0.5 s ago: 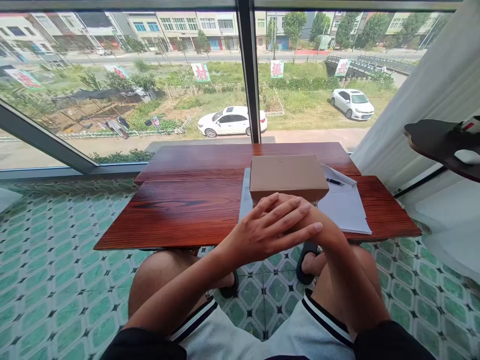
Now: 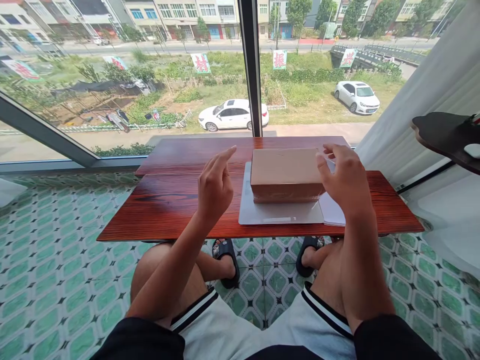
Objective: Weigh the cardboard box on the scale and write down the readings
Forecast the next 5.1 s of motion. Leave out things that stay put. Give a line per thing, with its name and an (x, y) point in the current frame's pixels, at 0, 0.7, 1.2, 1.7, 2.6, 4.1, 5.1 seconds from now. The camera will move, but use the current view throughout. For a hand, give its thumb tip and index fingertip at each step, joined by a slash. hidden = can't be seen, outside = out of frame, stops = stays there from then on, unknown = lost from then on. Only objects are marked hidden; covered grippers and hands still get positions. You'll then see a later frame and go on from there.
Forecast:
brown cardboard box: (288, 175) (288, 174) (288, 174) (288, 173) (254, 165) (208, 173) (201, 183)
left hand: (225, 164)/(237, 148) (255, 175)/(252, 161) (260, 177)/(254, 161) (259, 176)/(253, 160) (219, 164)/(217, 147) (172, 160)/(174, 152) (176, 169)/(169, 164)
right hand: (319, 158)/(321, 147) (322, 166)/(323, 175) unknown

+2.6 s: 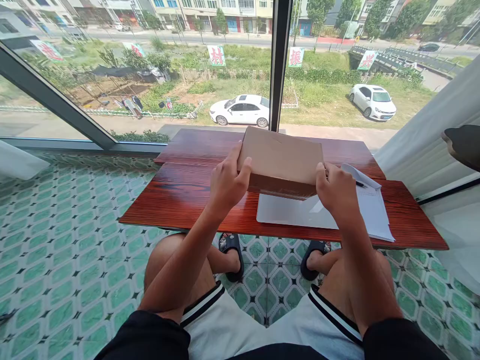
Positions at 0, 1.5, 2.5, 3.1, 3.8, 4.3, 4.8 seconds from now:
brown cardboard box: (281, 163) (233, 167) (224, 176) (229, 175) stops
left hand: (249, 159)/(245, 142) (202, 151)/(202, 143) (201, 160)/(192, 154) (208, 152)/(205, 137) (314, 234)/(322, 228) (323, 250)/(335, 245) (361, 255)/(376, 252)
right hand: (320, 165)/(317, 179) (255, 197)/(263, 174) (248, 206)/(256, 170) (273, 181)/(269, 168) (379, 159)/(368, 161) (371, 177)/(366, 178) (358, 181)/(356, 176)

